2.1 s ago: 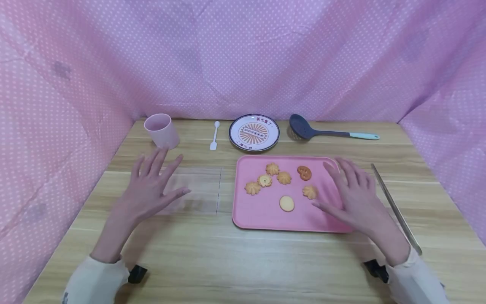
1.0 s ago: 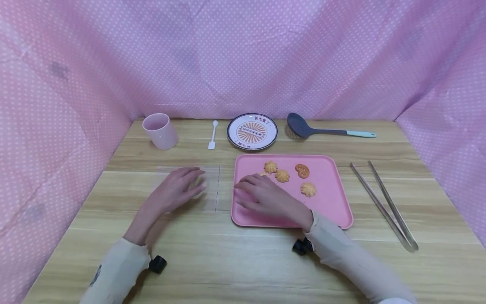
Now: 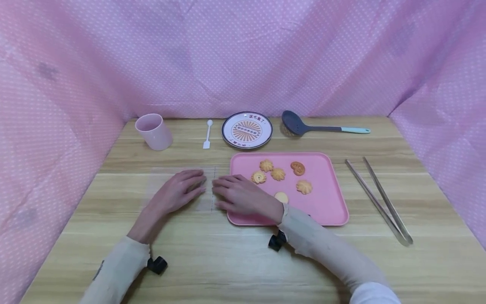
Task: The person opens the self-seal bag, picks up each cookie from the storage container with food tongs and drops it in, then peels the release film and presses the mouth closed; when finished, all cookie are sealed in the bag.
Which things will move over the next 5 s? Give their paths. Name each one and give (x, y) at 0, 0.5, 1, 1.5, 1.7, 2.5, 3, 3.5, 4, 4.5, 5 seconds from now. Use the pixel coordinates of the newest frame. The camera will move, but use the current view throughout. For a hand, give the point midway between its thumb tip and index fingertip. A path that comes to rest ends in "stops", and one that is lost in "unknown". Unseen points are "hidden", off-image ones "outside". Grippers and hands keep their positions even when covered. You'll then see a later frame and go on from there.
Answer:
right hand: (211, 198) (209, 200) (209, 201) (209, 201) (209, 201) (210, 199) (222, 194) (255, 189) (292, 186) (332, 184) (367, 187)

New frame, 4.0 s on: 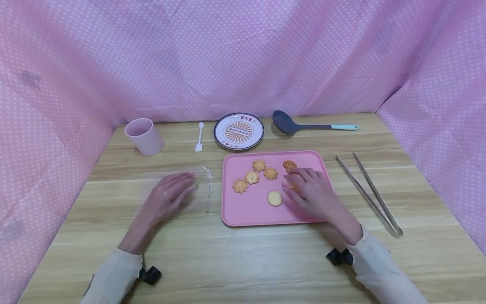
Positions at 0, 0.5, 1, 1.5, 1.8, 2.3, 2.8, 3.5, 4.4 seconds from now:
metal food tongs: (371, 194) (371, 194) (371, 194) (370, 192) (369, 192) (370, 192) (369, 192) (365, 189) (346, 181)
right hand: (284, 184) (323, 180) (357, 182) (371, 187) (372, 190) (371, 193) (372, 193) (367, 189) (346, 182)

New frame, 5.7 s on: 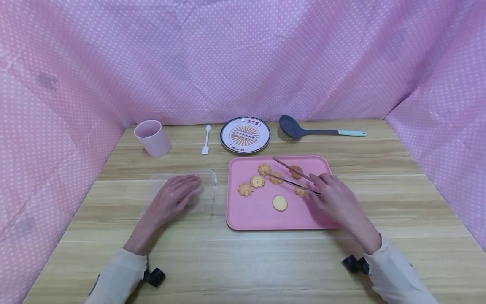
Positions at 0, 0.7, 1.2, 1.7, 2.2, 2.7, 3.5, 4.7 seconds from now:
metal food tongs: (310, 185) (306, 184) (302, 182) (302, 181) (301, 181) (293, 185) (268, 191) (237, 194)
flower-shaped butter cookie: (264, 170) (264, 170) (264, 170) (263, 170) (262, 169) (251, 174) (227, 183) (199, 192)
right hand: (309, 187) (305, 187) (300, 184) (301, 185) (300, 185) (293, 188) (267, 195) (235, 198)

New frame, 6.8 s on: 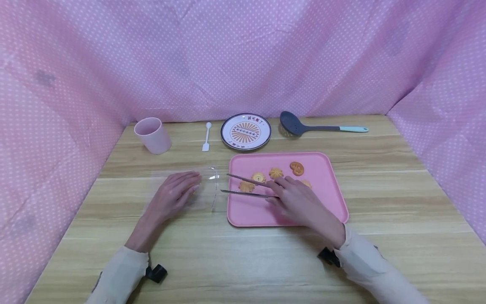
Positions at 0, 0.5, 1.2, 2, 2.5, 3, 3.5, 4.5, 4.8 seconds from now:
metal food tongs: (268, 192) (297, 187) (301, 189) (300, 189) (299, 190) (299, 190) (299, 189) (293, 186) (287, 187)
round pale patterned cookie: (258, 178) (258, 178) (258, 178) (258, 178) (258, 178) (258, 178) (259, 178) (252, 174) (245, 175)
right hand: (265, 193) (295, 190) (303, 192) (300, 192) (301, 193) (300, 194) (300, 194) (295, 190) (288, 191)

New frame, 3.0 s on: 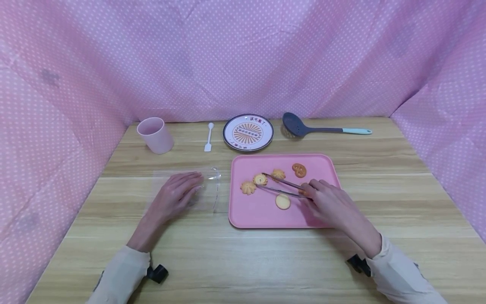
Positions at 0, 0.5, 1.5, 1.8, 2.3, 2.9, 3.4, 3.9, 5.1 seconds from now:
metal food tongs: (301, 192) (301, 191) (295, 188) (289, 189) (276, 190) (259, 191) (250, 191) (244, 192) (229, 195)
round pale patterned cookie: (260, 180) (261, 180) (254, 176) (247, 177) (234, 180) (217, 186) (209, 187) (203, 188) hidden
right hand: (302, 197) (302, 196) (298, 192) (290, 193) (277, 193) (258, 195) (249, 195) (241, 196) (230, 199)

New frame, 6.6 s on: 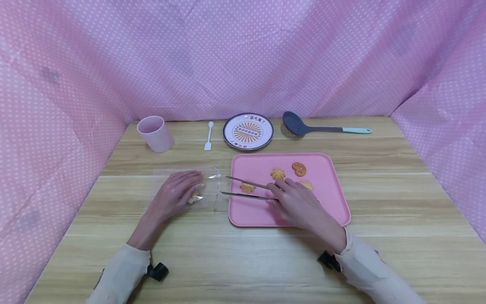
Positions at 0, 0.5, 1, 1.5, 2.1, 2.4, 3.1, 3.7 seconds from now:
metal food tongs: (268, 193) (283, 193) (289, 196) (289, 197) (289, 196) (289, 196) (281, 193) (272, 191)
flower-shaped butter cookie: (248, 187) (248, 187) (248, 187) (248, 187) (248, 186) (248, 185) (240, 184) (231, 183)
right hand: (267, 196) (284, 197) (289, 201) (289, 201) (289, 201) (290, 201) (282, 197) (272, 194)

